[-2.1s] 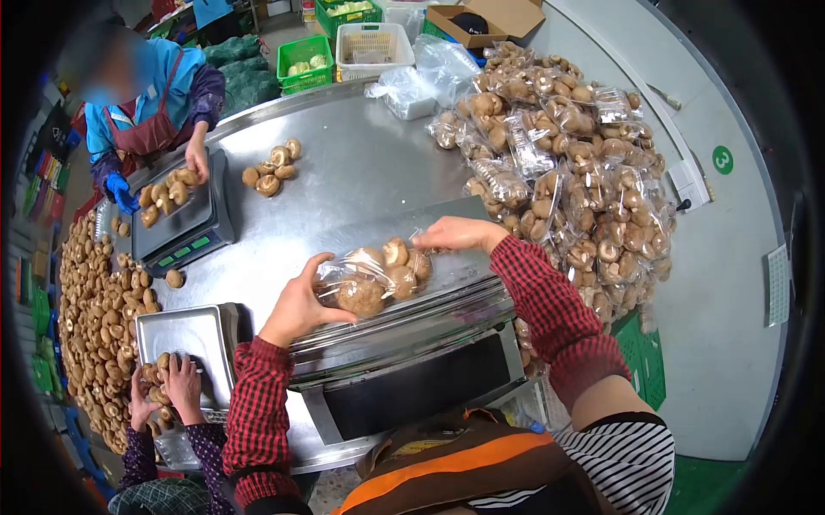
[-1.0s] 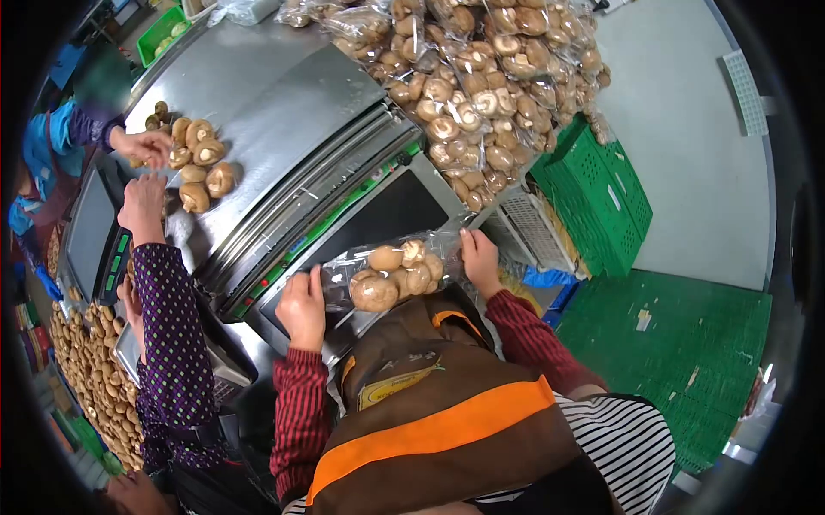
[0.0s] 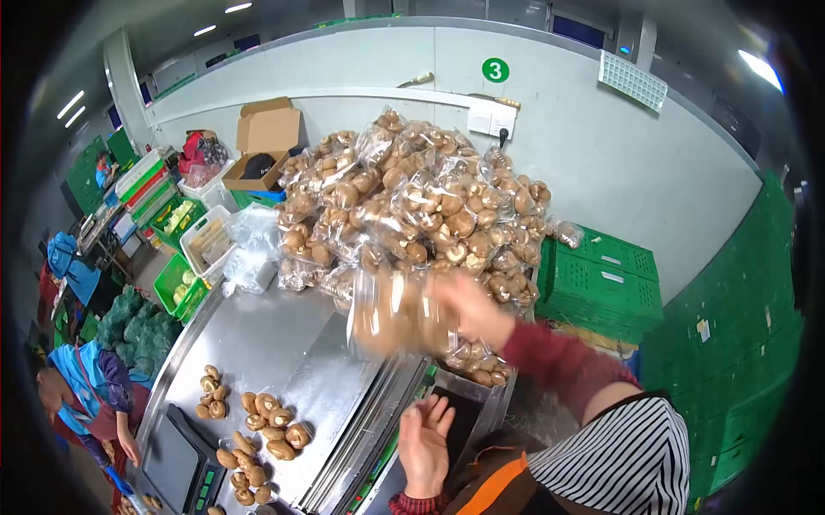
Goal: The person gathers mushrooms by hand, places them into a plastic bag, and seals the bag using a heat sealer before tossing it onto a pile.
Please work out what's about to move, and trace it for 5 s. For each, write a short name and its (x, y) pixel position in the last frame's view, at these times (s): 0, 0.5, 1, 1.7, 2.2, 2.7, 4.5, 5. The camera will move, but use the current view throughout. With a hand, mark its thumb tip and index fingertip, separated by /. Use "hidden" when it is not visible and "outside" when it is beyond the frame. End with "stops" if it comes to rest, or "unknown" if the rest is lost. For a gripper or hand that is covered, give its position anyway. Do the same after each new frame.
clear pack of brown mushrooms: (275, 425) (275, 425) (310, 423) (308, 424) (308, 424) (307, 428) (478, 488) (342, 163)
clear cling film: (374, 456) (350, 440) (350, 440) (353, 455) (296, 404) (324, 431) (361, 462) (361, 462)
left hand: (410, 411)/(424, 403) (312, 450)/(278, 459) (325, 449)/(275, 420) (322, 503)/outside (281, 438)/(286, 436) (283, 444)/(284, 454) (441, 486)/(475, 470) (320, 508)/(324, 501)
right hand: (434, 286)/(426, 289) (267, 320)/(263, 310) (296, 399)/(296, 388) (393, 398)/(411, 404) (304, 362)/(308, 371) (302, 388)/(337, 379) (486, 444)/(469, 442) (363, 173)/(350, 186)

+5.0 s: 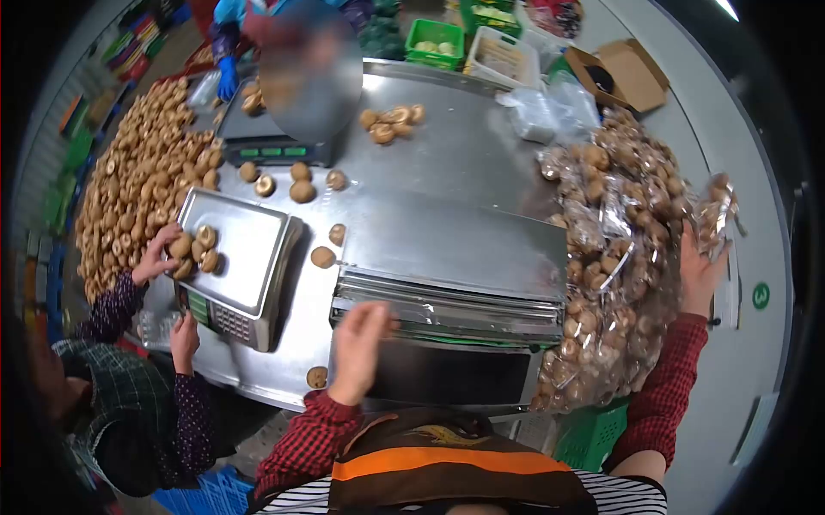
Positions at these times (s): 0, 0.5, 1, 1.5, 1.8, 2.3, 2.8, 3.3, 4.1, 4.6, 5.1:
clear pack of brown mushrooms: (391, 122) (391, 122) (391, 122) (391, 122) (391, 122) (391, 122) (391, 122) (391, 122) (385, 128) (431, 142) (464, 247)
clear plastic tray: (338, 216) (338, 216) (335, 208) (337, 210) (328, 204) (227, 126) (198, 167) stops
left hand: (377, 310)/(385, 309) (336, 256)/(308, 233) (347, 232)/(306, 217) (338, 219)/(319, 209) (329, 201)/(312, 194) (122, 212)/(125, 210) (264, 213)/(265, 210) (369, 136)/(353, 137) (387, 142)/(355, 116) (423, 162)/(396, 112) (443, 278)/(419, 211)
right hand: (712, 234)/(697, 223) (344, 173)/(332, 169) (342, 191)/(332, 180) (321, 196)/(341, 178) (298, 176)/(313, 167) (214, 116)/(220, 111) (256, 173)/(259, 170) (425, 110)/(433, 110) (409, 113)/(416, 124) (476, 140)/(471, 150) (516, 270)/(522, 275)

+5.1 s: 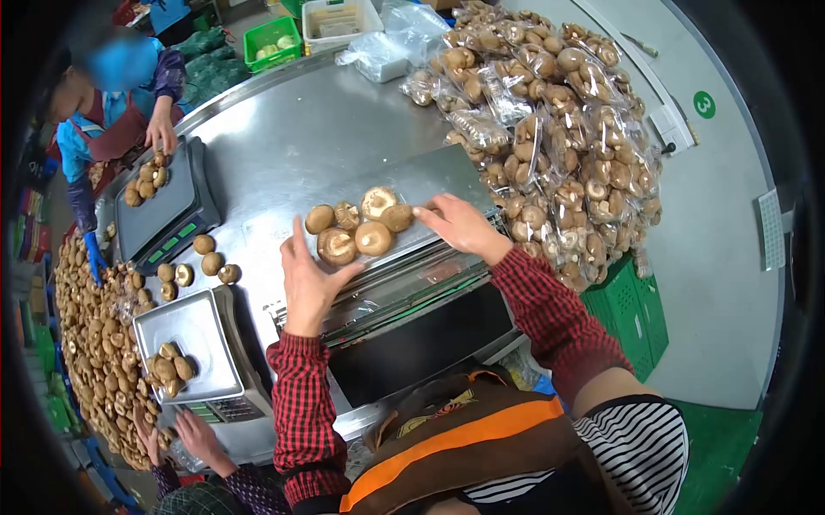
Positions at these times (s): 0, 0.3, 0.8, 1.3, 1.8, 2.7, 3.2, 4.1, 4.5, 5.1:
clear pack of brown mushrooms: (358, 225) (358, 226) (358, 226) (356, 225) (372, 246) (456, 362) (484, 432) (500, 87) hidden hidden
clear cling film: (393, 283) (384, 296) (392, 298) (350, 205) (373, 257) (396, 291) stops
left hand: (354, 268)/(295, 222) (311, 317)/(298, 335) (301, 324)/(306, 351) (327, 241)/(306, 208) (336, 273)/(325, 265) (382, 348)/(373, 364) (455, 381)/(468, 387) (333, 300)/(346, 300) (247, 269)/(195, 256) (321, 263)/(279, 245)
right hand: (421, 216)/(434, 215) (455, 259)/(472, 255) (463, 250)/(482, 262) (393, 157)/(389, 169) (422, 215)/(426, 212) (513, 335)/(515, 339) (474, 400)/(458, 401) (501, 102)/(509, 97) (276, 221)/(275, 190) (419, 207)/(430, 184)

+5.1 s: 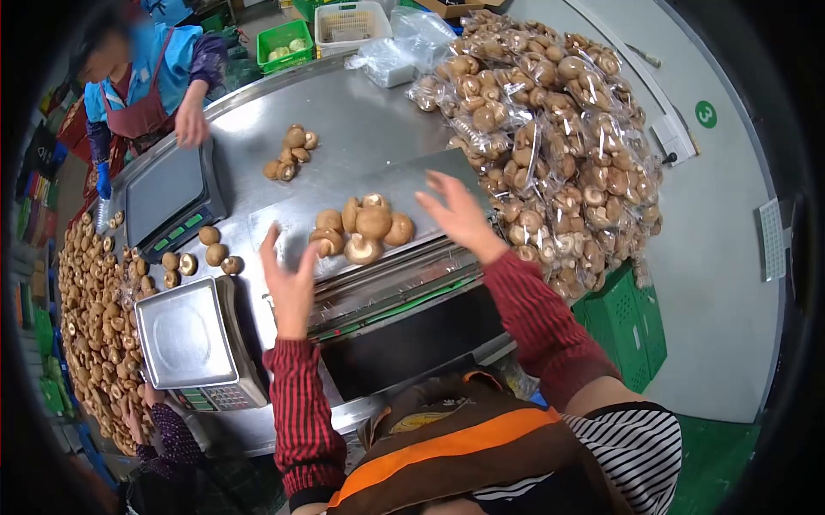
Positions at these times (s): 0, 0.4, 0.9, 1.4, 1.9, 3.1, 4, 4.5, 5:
clear pack of brown mushrooms: (361, 229) (361, 229) (361, 229) (355, 236) (359, 233) (440, 353) (605, 201) hidden hidden
clear cling film: (393, 290) (382, 284) (344, 203) (373, 250) (379, 260) (391, 279) stops
left hand: (320, 254)/(281, 235) (317, 304)/(314, 322) (300, 212)/(296, 212) (333, 269)/(302, 228) (305, 249)/(309, 252) (415, 327)/(406, 336) (468, 297)/(489, 299) (344, 318)/(349, 311) (175, 372)/(172, 370)
right hand: (416, 205)/(428, 184) (447, 256)/(462, 269) (396, 149)/(383, 162) (395, 198)/(418, 211) (397, 207)/(401, 215) (482, 348)/(478, 347) (649, 214)/(639, 206) (588, 132)/(589, 126) (199, 310)/(206, 301)

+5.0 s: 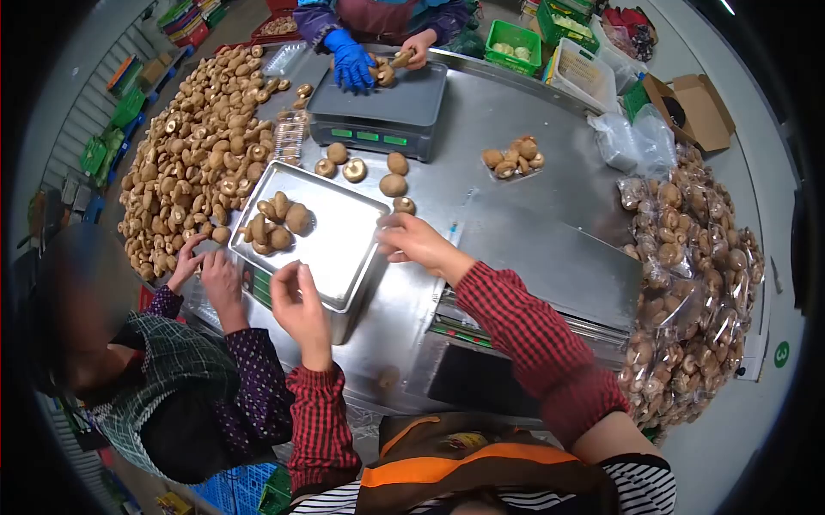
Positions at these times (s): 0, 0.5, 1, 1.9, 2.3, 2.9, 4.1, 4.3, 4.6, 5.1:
clear pack of brown mushrooms: (275, 223) (275, 223) (290, 224) (581, 278) (581, 278) (583, 286) (538, 411) (528, 411) (528, 467) (668, 440)
clear cling film: (526, 322) (526, 322) (526, 322) (526, 322) (531, 327) (545, 261) (533, 322) stops
left hand: (303, 269)/(298, 264) (224, 226)/(222, 231) (290, 236)/(268, 214) (516, 297)/(497, 277) (508, 314)/(486, 335) (568, 259)/(562, 244) (500, 367)/(484, 376) (521, 362)/(508, 365) (566, 416)/(556, 429) (673, 424)/(658, 453)
right hand: (377, 232)/(379, 226) (285, 187)/(315, 182) (293, 231)/(314, 199) (616, 323)/(619, 316) (620, 344)/(622, 360) (607, 246)/(592, 254) (582, 415)/(574, 419) (565, 424)/(556, 426) (516, 442)/(507, 437) (665, 461)/(667, 445)

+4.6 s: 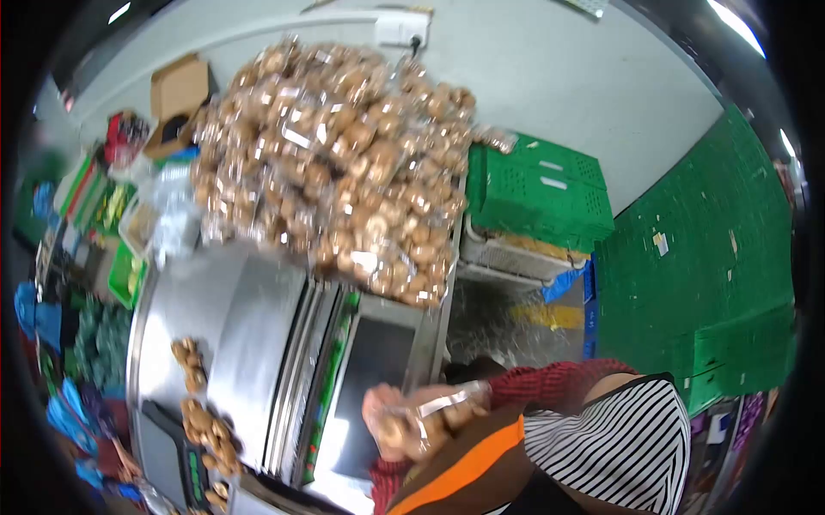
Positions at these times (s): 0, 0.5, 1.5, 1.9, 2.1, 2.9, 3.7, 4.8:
clear pack of brown mushrooms: (436, 418) (437, 208) hidden hidden hidden hidden hidden hidden
clear pack of brown mushrooms: (211, 435) (211, 435) (211, 435) (210, 434) (217, 404) (239, 377) (244, 383) (383, 394)
clear cling film: (307, 380) (307, 380) (307, 380) (307, 380) (307, 380) (303, 388) (253, 364) (306, 383)
left hand: (366, 396)/(387, 397) (392, 235)/(448, 233) (227, 455)/(221, 472) (211, 434)/(203, 461) (229, 410)/(203, 419) (273, 449)/(290, 457) (257, 412)/(211, 398) (332, 434)/(342, 447)
right hand: (410, 422)/(406, 429) (479, 192)/(459, 187) (222, 198)/(217, 186) (181, 435)/(175, 422) (200, 407)/(204, 392) (293, 328)/(308, 336) (227, 335)/(249, 330) (411, 327)/(423, 330)

